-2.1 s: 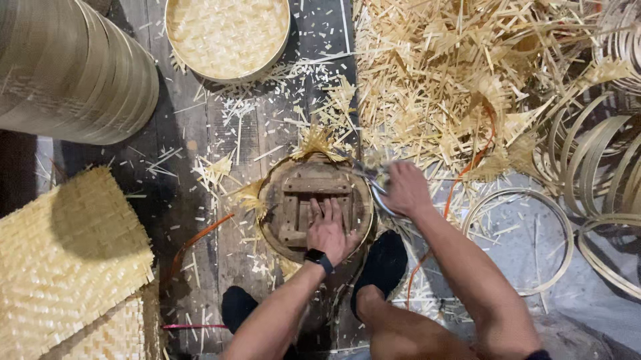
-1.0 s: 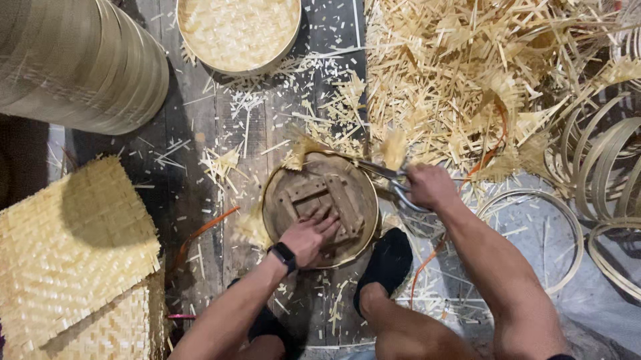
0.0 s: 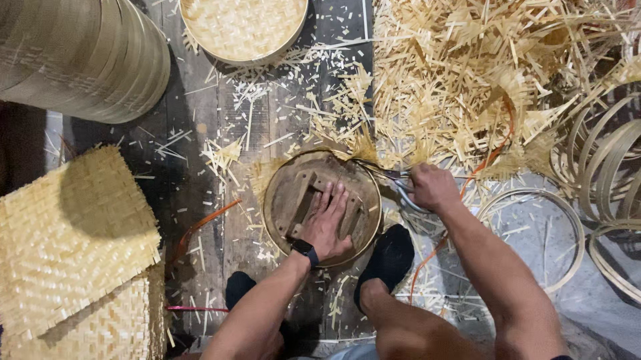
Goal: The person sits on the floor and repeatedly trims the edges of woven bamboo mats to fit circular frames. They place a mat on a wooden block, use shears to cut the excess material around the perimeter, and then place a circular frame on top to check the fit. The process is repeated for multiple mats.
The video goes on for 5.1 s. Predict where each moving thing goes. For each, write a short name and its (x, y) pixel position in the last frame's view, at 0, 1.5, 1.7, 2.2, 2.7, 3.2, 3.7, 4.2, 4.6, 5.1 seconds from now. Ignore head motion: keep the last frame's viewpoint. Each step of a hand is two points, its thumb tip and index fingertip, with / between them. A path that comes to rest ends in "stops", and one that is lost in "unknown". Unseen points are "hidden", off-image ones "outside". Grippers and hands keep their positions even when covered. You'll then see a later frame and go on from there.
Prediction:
dark metal shears: (395, 177) (382, 173) (389, 179) (398, 181) (398, 165) (450, 174) stops
round wooden block: (322, 208) (324, 208) (321, 210) (324, 214) (324, 215) (325, 221) (333, 225) (324, 220) (322, 219) (319, 194)
round woven bamboo tray: (322, 208) (324, 208) (321, 210) (324, 214) (324, 215) (325, 221) (334, 225) (325, 220) (322, 219) (319, 195)
left hand: (349, 239)/(345, 190) (353, 243)/(338, 198) (346, 248)/(339, 201) (328, 258)/(342, 217) (321, 257)/(343, 220) (345, 174)/(345, 166) (355, 181)/(352, 169) (296, 173)/(286, 172) (269, 212)/(267, 219) (301, 246)/(294, 247)
right hand: (399, 190)/(417, 180) (388, 185)/(403, 168) (402, 183)/(408, 175) (408, 189)/(413, 180) (403, 169)/(403, 162) (435, 201)/(457, 189) (379, 216)/(381, 220) (377, 220)/(379, 219) (374, 218)/(375, 219) (373, 217)/(374, 215)

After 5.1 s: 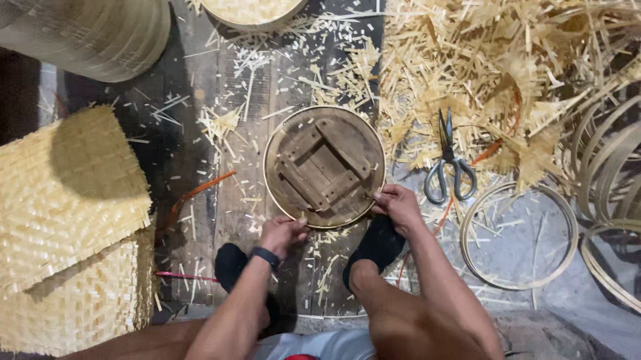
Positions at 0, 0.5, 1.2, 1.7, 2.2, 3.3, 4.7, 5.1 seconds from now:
round wooden block: (324, 167) (325, 168) (378, 175) (353, 166) (327, 165) stops
round woven bamboo tray: (324, 167) (325, 168) (327, 124) (293, 134) (331, 152) outside outside outside
square woven bamboo mat: (66, 198) (66, 198) (66, 198) (66, 198) (66, 198) (66, 198) (50, 195) (71, 174)
left hand: (303, 218)/(296, 219) (303, 213)/(302, 213) (284, 162)/(278, 140) (213, 97)/(223, 113) (361, 175)/(355, 155) (243, 33)/(253, 20) (93, 183)/(95, 192) (158, 230)/(158, 223)
right hand: (377, 194)/(378, 193) (377, 188)/(388, 180) (417, 175)/(392, 161) (388, 188)/(369, 180) (405, 159)/(420, 145) (425, 239)/(423, 237) (360, 204)/(354, 205) (375, 186)/(364, 188)

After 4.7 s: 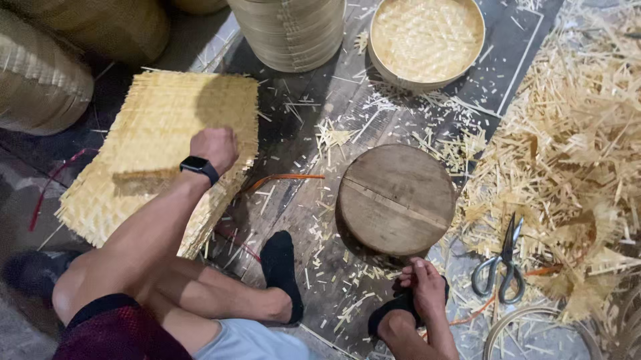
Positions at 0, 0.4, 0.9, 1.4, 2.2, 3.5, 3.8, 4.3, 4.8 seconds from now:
square woven bamboo mat: (185, 128) (250, 125) (349, 154) (392, 195) (428, 201) (368, 184) (374, 186) (402, 197) (402, 197)
square woven bamboo mat: hidden (232, 100) (243, 116) stops
thin bamboo hoop: (541, 345) (541, 345) (541, 345) (541, 345) (541, 345) outside outside outside (465, 236)
left hand: (233, 137)/(227, 144) (298, 198)/(300, 193) (253, 230)/(284, 211) (340, 210)/(336, 192) (373, 218)/(372, 212) (332, 173)/(320, 155) (331, 170)/(307, 139) (451, 211)/(458, 194) (376, 156)/(373, 180)
right hand: (418, 262)/(409, 261) (439, 253)/(425, 250) (477, 260)/(455, 252) (439, 247)/(439, 250) (387, 225)/(401, 197) outside outside outside outside/(606, 303)

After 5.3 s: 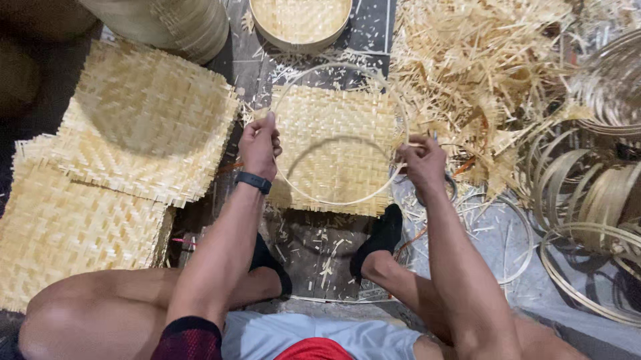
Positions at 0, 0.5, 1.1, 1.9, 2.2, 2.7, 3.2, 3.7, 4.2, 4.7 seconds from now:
thin bamboo hoop: (340, 134) (333, 152) (335, 155) (340, 150) (344, 146) (340, 149) (336, 152) (332, 149) (338, 149) (336, 154)
left hand: (271, 117)/(270, 124) (281, 154)/(276, 148) (283, 160)/(278, 154) (335, 116)/(333, 105) (341, 106)/(340, 107) (339, 106)/(332, 120) (336, 105)/(335, 112) (331, 110)/(328, 118) (334, 102)/(332, 114) (336, 106)/(329, 115)
right hand: (401, 148)/(407, 142) (384, 161)/(390, 158) (386, 163)/(391, 163) (312, 211)/(320, 172) (312, 211)/(319, 173) (354, 110)/(353, 117) (328, 80)/(331, 87) (304, 68)/(306, 75) (353, 93)/(360, 97) (359, 112)/(366, 134)

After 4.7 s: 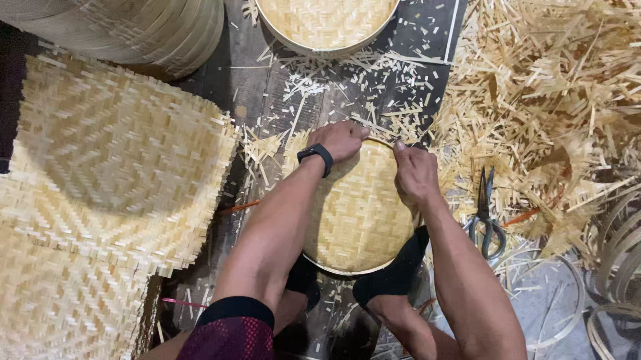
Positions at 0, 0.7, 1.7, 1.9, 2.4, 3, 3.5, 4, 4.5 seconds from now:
square woven bamboo mat: (361, 205) (353, 202) (359, 209) (355, 207) (355, 207) (355, 201) (354, 201) (352, 196) (348, 191)
thin bamboo hoop: (361, 205) (354, 202) (360, 209) (355, 207) (354, 207) (355, 203) (353, 203) (353, 197) (349, 192)
left hand: (366, 129)/(355, 134) (365, 129)/(355, 136) (308, 153)/(303, 167) (303, 146)/(302, 173) (303, 146)/(305, 164) (304, 143)/(304, 164) (301, 142)/(300, 162) (301, 136)/(300, 159) (297, 131)/(300, 159)
right hand: (397, 141)/(402, 167) (416, 159)/(407, 177) (317, 138)/(348, 157) (320, 141)/(339, 146) (345, 110)/(340, 78) (320, 268)/(321, 223) (344, 270)/(334, 225) (417, 180)/(425, 185) (427, 162)/(413, 186)

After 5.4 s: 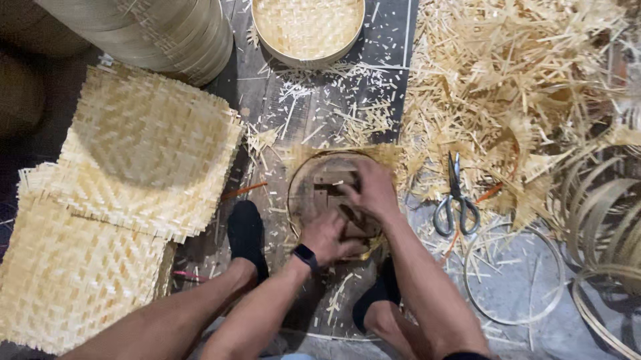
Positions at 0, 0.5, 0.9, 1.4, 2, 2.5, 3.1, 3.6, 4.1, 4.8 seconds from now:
dark metal shears: (456, 195) (456, 195) (456, 195) (456, 195) (453, 195) (447, 232) (410, 209) (411, 211) (420, 196) (412, 193)
round wooden block: (339, 203) (346, 198) (341, 199) (341, 198) (347, 197) (348, 195) (345, 196) (352, 194) stops
square woven bamboo mat: (339, 203) (348, 198) (341, 199) (343, 198) (349, 197) (348, 195) (345, 196) (352, 194) stops
thin bamboo hoop: (339, 203) (346, 198) (341, 199) (341, 198) (347, 197) (348, 195) (345, 196) (352, 194) stops
left hand: (349, 236)/(340, 213) (340, 239)/(347, 218) (339, 240)/(349, 218) (338, 241)/(346, 219) (362, 242)/(354, 221) (365, 165)/(315, 177) (364, 167)/(315, 175) (381, 184)/(335, 164) (392, 204)/(355, 163) (379, 225)/(374, 175)
right hand: (348, 187)/(356, 162) (337, 183)/(340, 162) (327, 107)/(325, 77) (378, 112)/(370, 100) (445, 227)/(465, 218) (439, 241)/(449, 242) (411, 215)/(421, 214) (420, 211)/(427, 209) (427, 201)/(432, 205) (421, 193)/(425, 190)

